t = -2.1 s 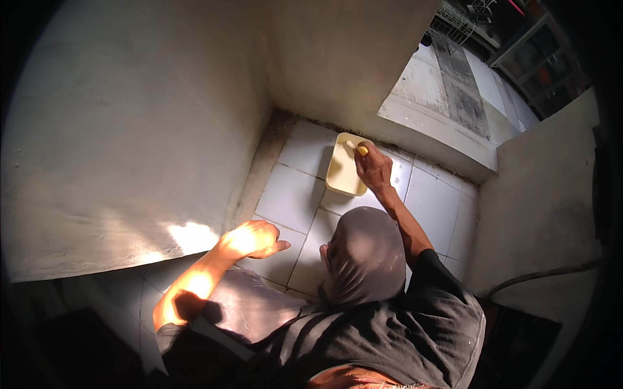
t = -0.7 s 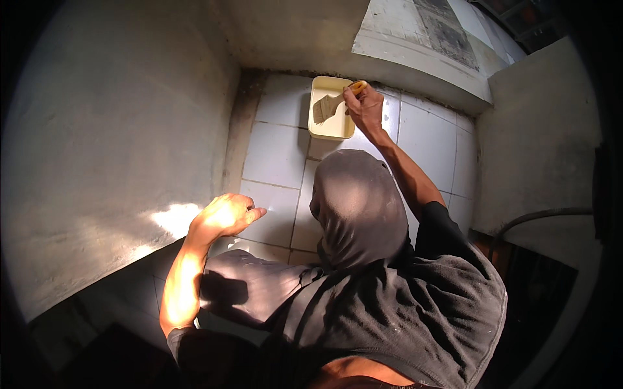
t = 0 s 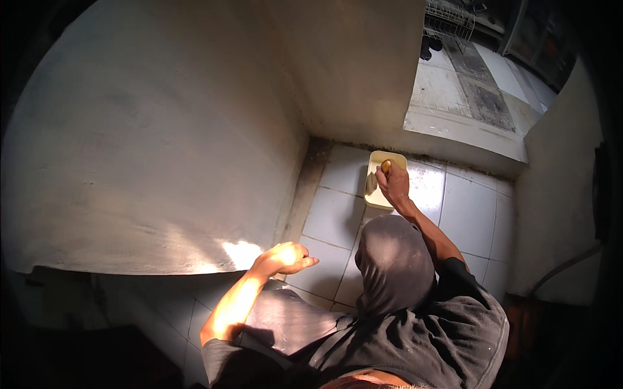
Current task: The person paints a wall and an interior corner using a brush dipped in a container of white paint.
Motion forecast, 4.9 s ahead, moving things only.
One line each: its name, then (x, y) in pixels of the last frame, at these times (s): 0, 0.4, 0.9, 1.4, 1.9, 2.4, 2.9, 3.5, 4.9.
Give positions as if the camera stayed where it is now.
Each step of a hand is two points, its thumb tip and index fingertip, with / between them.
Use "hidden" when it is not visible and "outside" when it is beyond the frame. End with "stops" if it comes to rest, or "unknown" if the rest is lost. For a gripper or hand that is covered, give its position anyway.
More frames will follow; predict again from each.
paintbrush with yellow-tipped handle: (379, 175) (408, 171) (384, 177) (327, 56) (274, 15) outside (308, 78) (295, 53) hidden
left hand: (316, 260)/(301, 263) (316, 259)/(301, 263) (316, 261)/(299, 264) (307, 261)/(290, 268) (300, 262)/(285, 271) stops
right hand: (379, 167)/(385, 170) (409, 160)/(415, 162) (388, 170)/(394, 172) (362, 56)/(355, 61) (303, 9)/(294, 13) outside (322, 61)/(318, 73) (315, 47)/(310, 56) outside

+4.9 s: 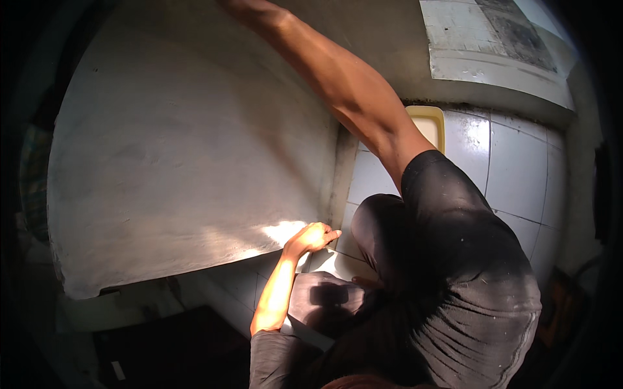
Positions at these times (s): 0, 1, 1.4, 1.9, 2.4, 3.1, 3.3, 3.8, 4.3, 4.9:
paintbrush with yellow-tipped handle: hidden (428, 128) (425, 121) (417, 131) (442, 131) (427, 128) (440, 126) (330, 60) (350, 110) (339, 102)
left hand: (340, 233)/(326, 241) (336, 234)/(320, 245) (337, 232)/(323, 242) (335, 235)/(322, 244) (338, 235)/(324, 244) (339, 235)/(327, 243) (339, 236)/(327, 244) (335, 240)/(327, 248) (333, 243)/(326, 248) (328, 250)/(321, 255)
right hand: outside (425, 116)/(433, 117) (426, 114)/(431, 112) (417, 130)/(422, 128) (441, 122)/(447, 122) (432, 119)/(437, 119) (437, 119)/(443, 119) (349, 52)/(345, 56) (356, 95)/(357, 106) (348, 93)/(346, 101)

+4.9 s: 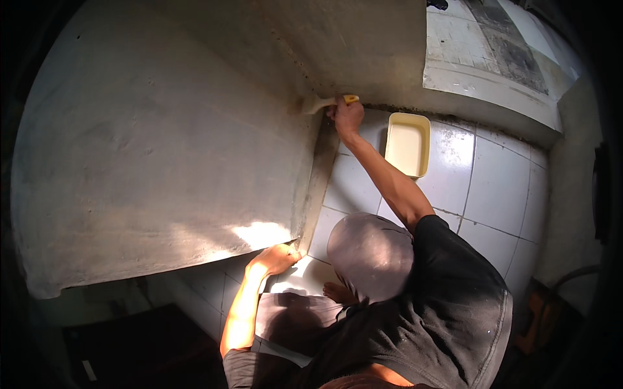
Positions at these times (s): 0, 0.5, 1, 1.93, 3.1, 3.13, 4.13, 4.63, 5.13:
paintbrush with yellow-tipped handle: (326, 102) (301, 59) (326, 108) (257, 1) (426, 140) (425, 139) (414, 145) (335, 45) outside
left hand: (302, 254)/(294, 259) (302, 256)/(294, 261) (299, 257)/(292, 261) (314, 247)/(302, 253) (316, 240)/(305, 247) (315, 240)/(304, 248) (322, 241)/(312, 243) (320, 233)/(306, 243) (317, 233)/(299, 245)
right hand: (337, 94)/(333, 102) (329, 57)/(322, 62) (334, 99)/(334, 108) outside (430, 128)/(433, 129) (429, 128)/(432, 129) (418, 136)/(421, 138) (370, 37)/(363, 44) outside

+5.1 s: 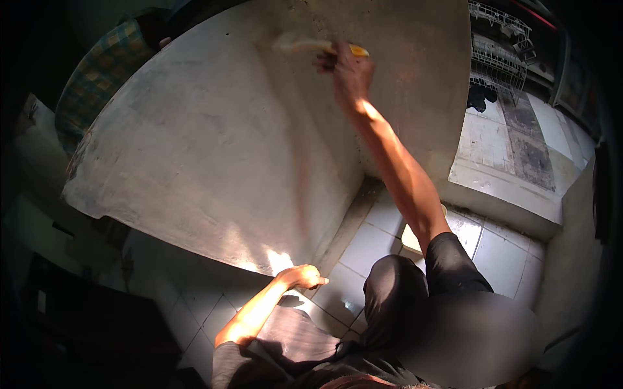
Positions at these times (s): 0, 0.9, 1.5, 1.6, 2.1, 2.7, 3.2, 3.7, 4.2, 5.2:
paintbrush with yellow-tipped handle: (313, 45) (331, 98) (331, 82) (338, 122) (336, 109) (349, 159) (321, 68) (416, 194) (432, 222) (421, 229)
left hand: (328, 280)/(309, 286) (324, 285)/(305, 291) (323, 287)/(307, 292) (323, 288)/(306, 293) (321, 288)/(303, 293) (322, 286)/(308, 291) (323, 286)/(306, 290) (320, 290)/(308, 295) (320, 287)/(303, 294) (325, 287)/(307, 293)
right hand: (336, 39)/(328, 44) (350, 91)/(342, 105) (358, 78)/(349, 82) (355, 118)/(350, 122) (355, 102)/(347, 109) (362, 149)/(359, 164) (345, 65)/(337, 80) (431, 188)/(428, 192) (437, 209)/(442, 212) (429, 219)/(431, 221)

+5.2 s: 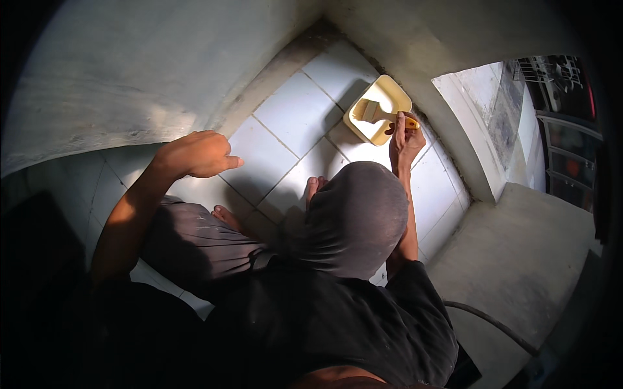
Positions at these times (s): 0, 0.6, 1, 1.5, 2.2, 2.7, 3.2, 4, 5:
paintbrush with yellow-tipped handle: (384, 116) (413, 120) (387, 112) (319, 10) outside (319, 37) (317, 53) (316, 44) (306, 51)
left hand: (238, 161)/(210, 167) (238, 161)/(214, 166) (234, 164)/(208, 169) (212, 171)/(195, 178) (204, 171)/(189, 177) (207, 169)/(193, 174) (208, 168)/(193, 177) (211, 168)/(191, 175) (218, 166)/(195, 175)
right hand: (401, 112)/(399, 113) (421, 116)/(425, 119) (409, 110)/(401, 112) (350, 25)/(337, 21) (375, 6)/(358, 1) (330, 34)/(321, 37) (331, 52)/(323, 55) (335, 46)/(323, 50) (319, 47)/(314, 51)

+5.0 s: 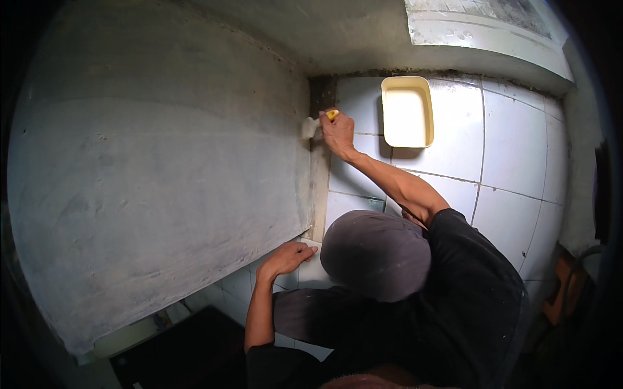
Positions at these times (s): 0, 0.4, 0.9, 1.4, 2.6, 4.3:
paintbrush with yellow-tipped handle: (317, 123) (345, 72) (407, 92) (403, 82) (416, 81) (304, 48)
left hand: (316, 248)/(306, 260) (323, 238)/(313, 246) (339, 226)/(320, 235) (339, 224)/(323, 231) (342, 227)/(325, 232) (326, 248)/(312, 249)
right hand: (321, 112)/(324, 116) (359, 53)/(358, 62) (405, 83)/(415, 85) (405, 88)/(407, 81) (420, 90)/(421, 82) (350, 23)/(341, 31)

